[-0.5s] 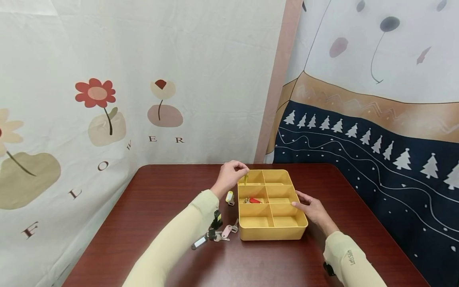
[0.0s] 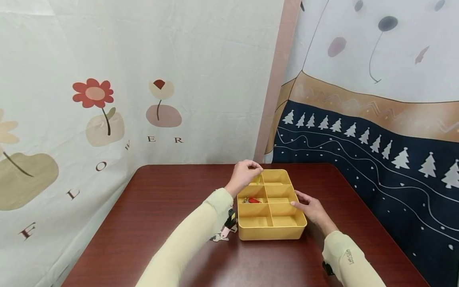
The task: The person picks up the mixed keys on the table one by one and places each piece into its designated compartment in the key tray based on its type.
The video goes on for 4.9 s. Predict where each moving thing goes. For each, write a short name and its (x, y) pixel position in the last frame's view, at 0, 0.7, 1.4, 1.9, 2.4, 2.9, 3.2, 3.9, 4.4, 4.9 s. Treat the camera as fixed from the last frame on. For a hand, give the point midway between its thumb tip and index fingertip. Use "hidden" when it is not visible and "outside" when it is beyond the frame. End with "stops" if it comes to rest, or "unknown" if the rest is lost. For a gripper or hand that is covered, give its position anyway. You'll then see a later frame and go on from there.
key with yellow tag: (259, 179) (277, 185) hidden hidden hidden hidden hidden hidden hidden hidden
left hand: (256, 170) (275, 177) (281, 183) (274, 175) (258, 164) (240, 161) (233, 164) (219, 180) (219, 193) (221, 199)

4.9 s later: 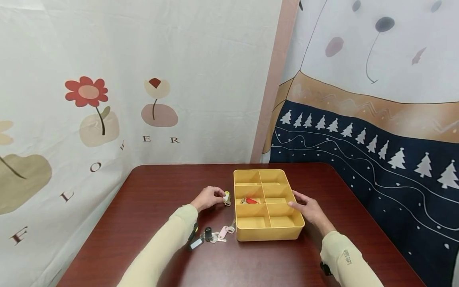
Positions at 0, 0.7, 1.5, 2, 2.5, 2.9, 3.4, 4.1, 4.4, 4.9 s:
key with yellow tag: (227, 198) (227, 198) (226, 197) (219, 193) (216, 190) (216, 187) (218, 183) (228, 176) (233, 174) (250, 173)
left hand: (218, 200) (219, 202) (217, 201) (214, 193) (211, 186) (210, 182) (213, 176) (223, 169) (230, 167) (246, 167)

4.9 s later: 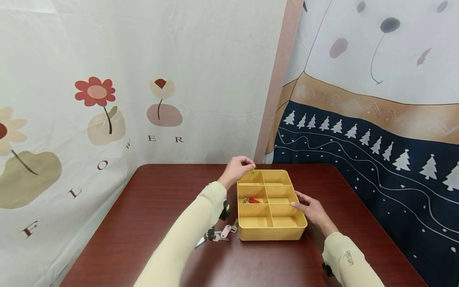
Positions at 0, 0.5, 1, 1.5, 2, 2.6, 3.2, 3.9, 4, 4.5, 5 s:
key with yellow tag: (253, 173) (266, 179) (279, 184) (278, 201) stops
left hand: (249, 166) (263, 172) (275, 181) (276, 181) (263, 176) (240, 178) (218, 197) (197, 227) (196, 230) (197, 236) (199, 237)

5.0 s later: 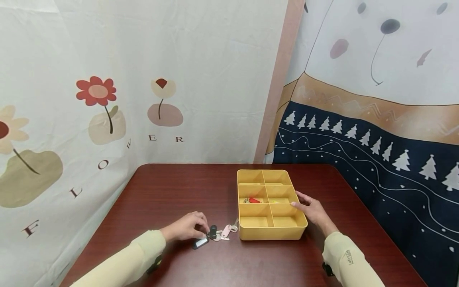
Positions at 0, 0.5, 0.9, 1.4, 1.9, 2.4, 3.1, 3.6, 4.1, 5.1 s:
key with black white-labeled tag: (201, 242) (203, 241) (208, 225) (220, 207) (239, 205) (255, 209) (253, 224) stops
left hand: (200, 237) (200, 235) (200, 220) (214, 202) (235, 199) (249, 203) (247, 202) (232, 204) (216, 215) (207, 236)

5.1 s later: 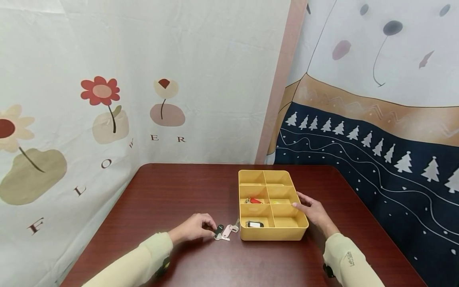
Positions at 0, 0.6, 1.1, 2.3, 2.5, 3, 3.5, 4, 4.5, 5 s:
key with black tag: (219, 231) (219, 231) (219, 231) (217, 213) (219, 211) (226, 206) (236, 203) (246, 204) (255, 209) (258, 223)
left hand: (209, 235) (208, 238) (207, 235) (212, 209) (214, 207) (222, 201) (232, 197) (243, 198) (252, 202) (249, 200)

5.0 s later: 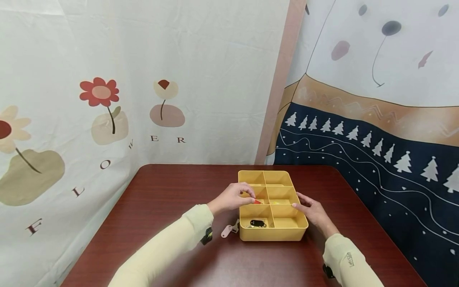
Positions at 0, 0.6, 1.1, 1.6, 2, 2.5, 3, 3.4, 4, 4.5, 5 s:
key with pink tag: (228, 230) (228, 230) (228, 230) (229, 231) (229, 231) (232, 228) (227, 220) (226, 210) (239, 202) (261, 199) (282, 207)
left hand: (248, 201) (230, 205) (222, 224) (223, 231) (224, 231) (224, 229) (222, 218) (221, 206) (234, 198) (256, 196) (278, 204)

